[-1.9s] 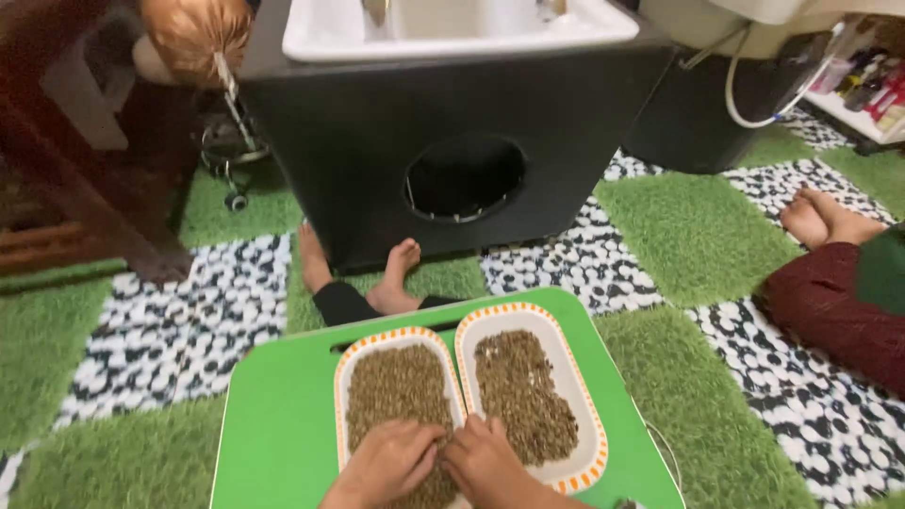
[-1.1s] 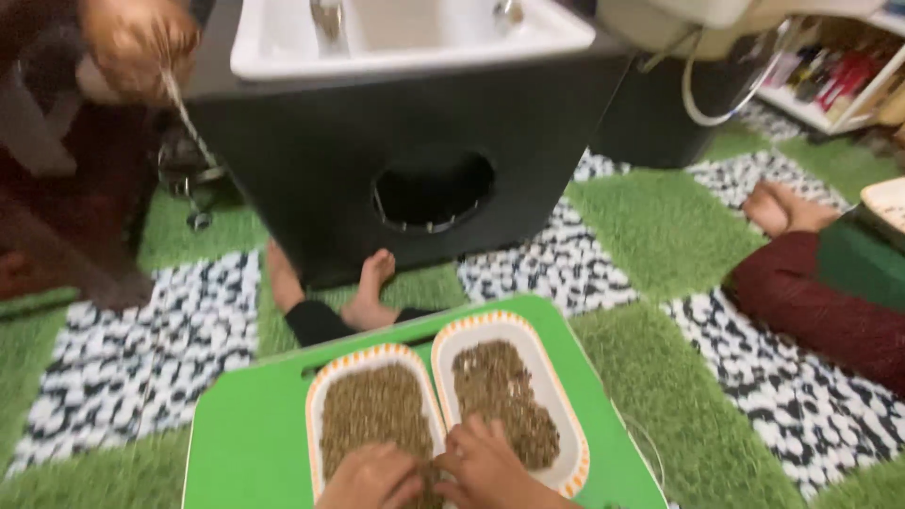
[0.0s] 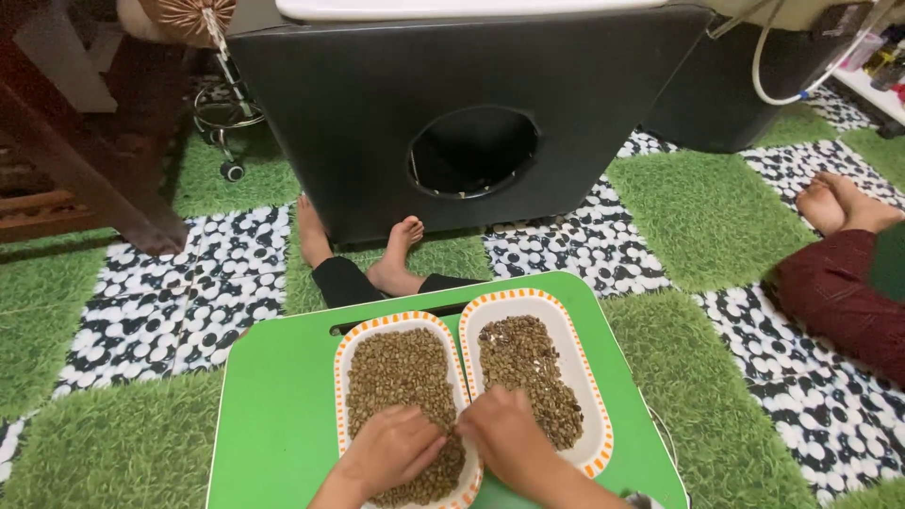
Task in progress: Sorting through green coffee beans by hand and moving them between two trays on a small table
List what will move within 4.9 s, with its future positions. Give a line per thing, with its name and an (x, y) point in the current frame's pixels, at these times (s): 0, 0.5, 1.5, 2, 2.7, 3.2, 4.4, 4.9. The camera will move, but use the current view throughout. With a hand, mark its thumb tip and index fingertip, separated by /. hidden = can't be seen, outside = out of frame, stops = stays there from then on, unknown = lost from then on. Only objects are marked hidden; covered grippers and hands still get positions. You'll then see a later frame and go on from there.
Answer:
pinch of green coffee beans: (461, 427) (451, 448) (464, 423) (445, 445) (471, 418) (449, 446) (449, 446) (495, 395)
right hand: (462, 430)/(465, 432) (446, 471)/(463, 447) (472, 430)/(466, 422) (440, 457)/(450, 454) (469, 431)/(465, 418) (451, 460)/(455, 446) (444, 460)/(457, 445) (495, 415)/(492, 393)

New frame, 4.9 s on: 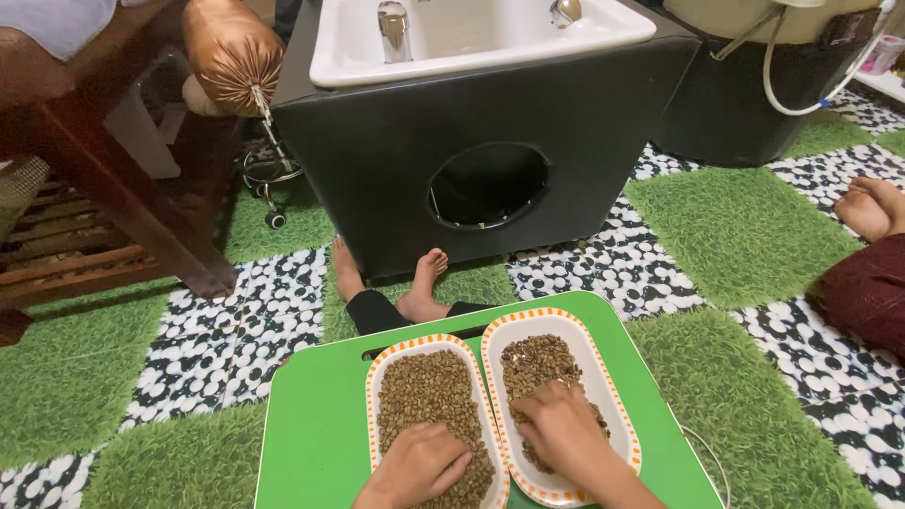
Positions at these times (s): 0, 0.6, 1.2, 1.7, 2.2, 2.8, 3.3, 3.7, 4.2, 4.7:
pinch of green coffee beans: (518, 411) (473, 466) (480, 456) (477, 455) (515, 406) (472, 459) (505, 416) (482, 460) (476, 459) (490, 444)
right hand: (518, 431)/(514, 409) (469, 474)/(484, 467) (479, 471)/(485, 457) (471, 466)/(479, 452) (514, 424)/(515, 399) (469, 469)/(484, 464) (500, 440)/(497, 414) (477, 478)/(483, 462) (469, 472)/(479, 459) (481, 469)/(492, 449)

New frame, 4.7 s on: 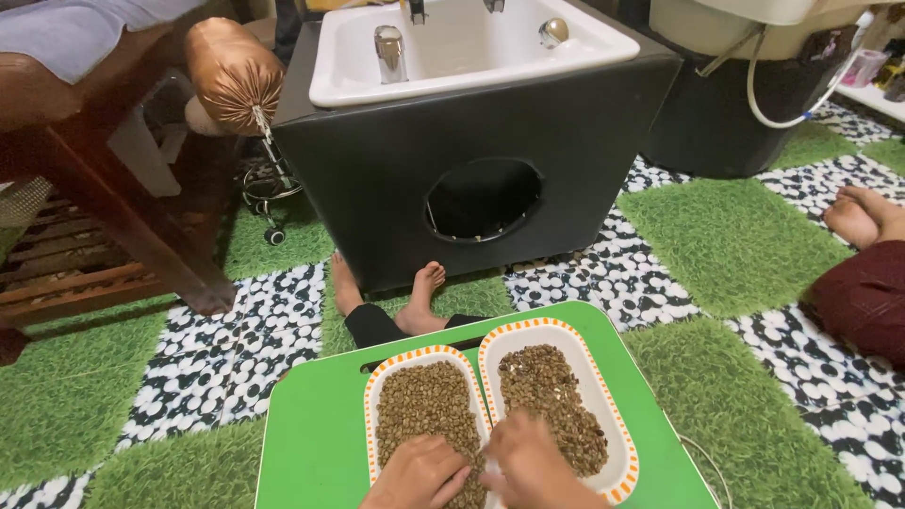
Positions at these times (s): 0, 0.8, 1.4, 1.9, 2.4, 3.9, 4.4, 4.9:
pinch of green coffee beans: (488, 455) (478, 471) (521, 413) (478, 472) (515, 418) (500, 428) (477, 471) (475, 472)
right hand: (480, 481)/(490, 461) (475, 487)/(486, 471) (520, 420)/(526, 410) (476, 486)/(489, 477) (509, 418)/(520, 423) (503, 437)/(502, 436) (479, 487)/(489, 476) (471, 484)/(479, 482)

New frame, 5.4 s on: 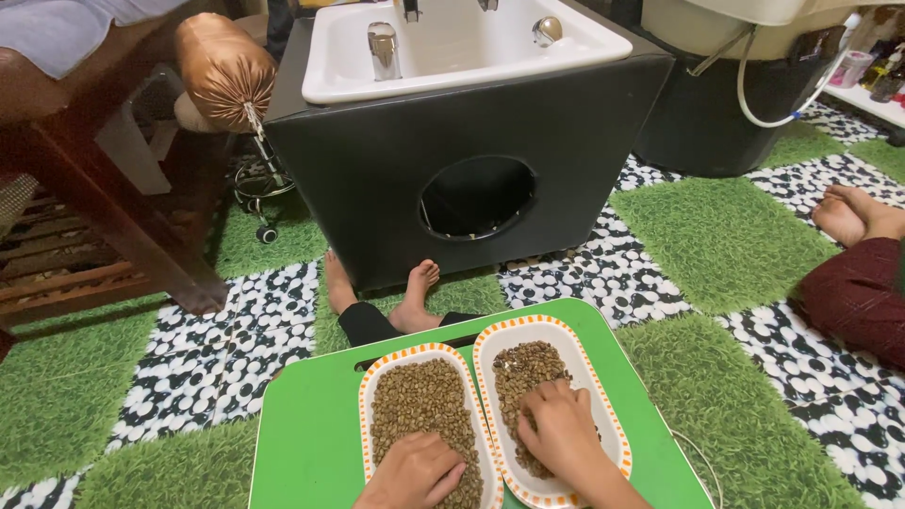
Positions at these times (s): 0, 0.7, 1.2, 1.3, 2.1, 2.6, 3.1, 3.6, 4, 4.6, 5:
pinch of green coffee beans: (525, 411) (470, 468) (507, 417) (486, 445) (521, 406) (471, 472) (496, 425) (470, 469) (470, 468) (534, 407) (473, 469)
right hand: (521, 416)/(526, 414) (467, 482)/(475, 472) (502, 429)/(508, 419) (481, 465)/(488, 450) (519, 405)/(529, 409) (472, 488)/(481, 477) (495, 429)/(498, 441) (469, 488)/(479, 469) (468, 476)/(480, 470) (535, 409)/(544, 427) (470, 488)/(477, 468)

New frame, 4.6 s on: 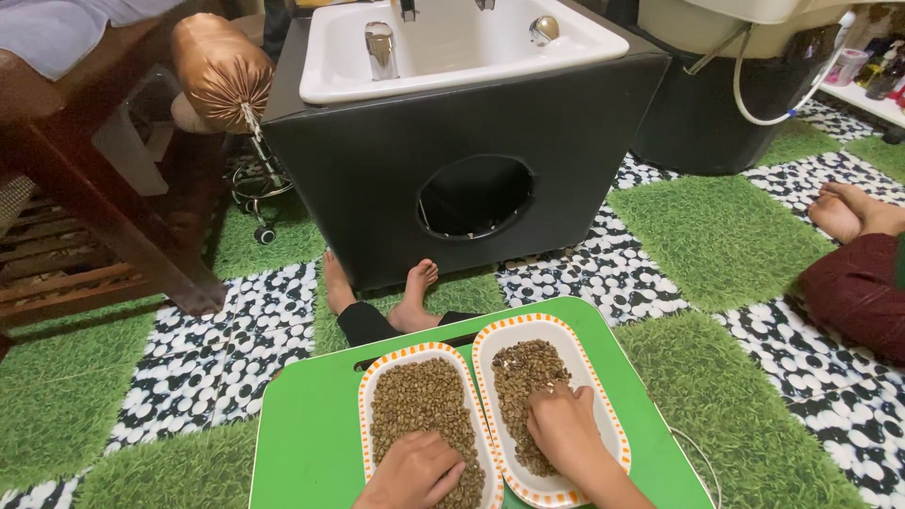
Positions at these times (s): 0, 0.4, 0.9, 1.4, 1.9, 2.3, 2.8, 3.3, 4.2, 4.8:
pinch of green coffee beans: (533, 406) (472, 468) (496, 427) (469, 473) (482, 444) (484, 439) (465, 473) (469, 464) (469, 469) (463, 474)
right hand: (534, 407)/(544, 426) (469, 487)/(476, 467) (501, 436)/(498, 441) (465, 496)/(476, 472) (482, 446)/(484, 454) (489, 452)/(502, 453) (460, 489)/(468, 480) (466, 476)/(469, 471) (463, 484)/(474, 471) (465, 481)/(465, 483)

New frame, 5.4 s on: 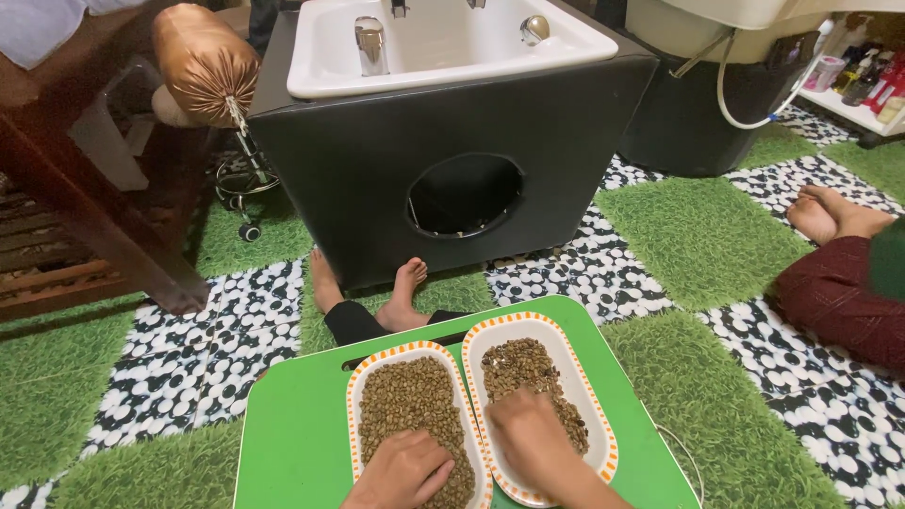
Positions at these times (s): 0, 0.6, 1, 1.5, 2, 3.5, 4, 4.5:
pinch of green coffee beans: (491, 414) (458, 466) (510, 404) (457, 469) (512, 409) (455, 477) (453, 476) (495, 418)
right hand: (493, 413)/(502, 443) (457, 472)/(469, 466) (507, 408)/(508, 406) (451, 475)/(463, 468) (507, 425)/(516, 412) (454, 488)/(468, 482) (450, 489)/(458, 481) (502, 427)/(497, 431)

